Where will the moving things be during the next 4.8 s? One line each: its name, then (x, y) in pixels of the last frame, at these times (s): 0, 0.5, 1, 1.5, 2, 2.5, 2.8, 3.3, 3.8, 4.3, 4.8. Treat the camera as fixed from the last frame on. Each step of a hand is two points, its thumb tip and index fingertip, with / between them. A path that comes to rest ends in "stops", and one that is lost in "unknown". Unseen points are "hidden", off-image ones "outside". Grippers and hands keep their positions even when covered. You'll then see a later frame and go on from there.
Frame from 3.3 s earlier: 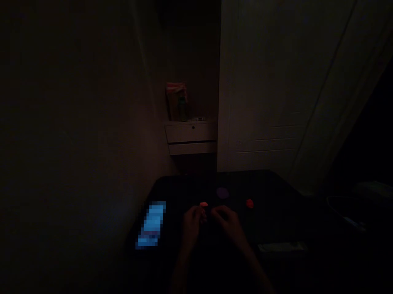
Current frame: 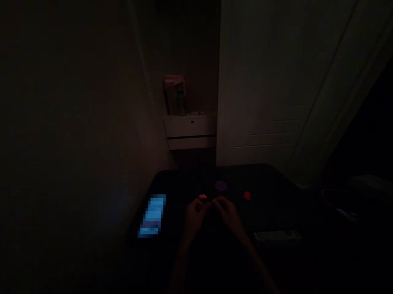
left hand: (209, 203)/(205, 209) (204, 199)/(206, 202) (207, 203)/(206, 204) (201, 197)/(205, 200) (210, 204)/(207, 202) (207, 202)/(208, 205) (203, 198)/(206, 202) (203, 197)/(206, 203) (209, 205)/(204, 205) (205, 199)/(208, 200) (205, 199)/(207, 199)

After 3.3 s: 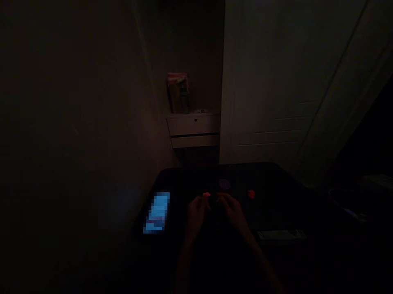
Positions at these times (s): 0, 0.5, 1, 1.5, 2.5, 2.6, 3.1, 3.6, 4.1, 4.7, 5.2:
left hand: (207, 195)/(209, 200) (212, 203)/(208, 202) (209, 197)/(211, 198) (208, 197)/(210, 197) (211, 199)/(211, 202) (211, 199)/(211, 203) (211, 200)/(211, 202) (211, 199)/(211, 202) (211, 200)/(211, 202) (213, 202)/(212, 204) (207, 196)/(210, 196)
right hand: (220, 197)/(216, 195) (217, 202)/(216, 198) (216, 201)/(214, 199) (217, 200)/(214, 199) (214, 199)/(217, 205) (214, 199)/(216, 205) (215, 201)/(212, 200) (215, 200)/(213, 200) (214, 204)/(213, 202) (216, 199)/(215, 202) (217, 198)/(216, 203)

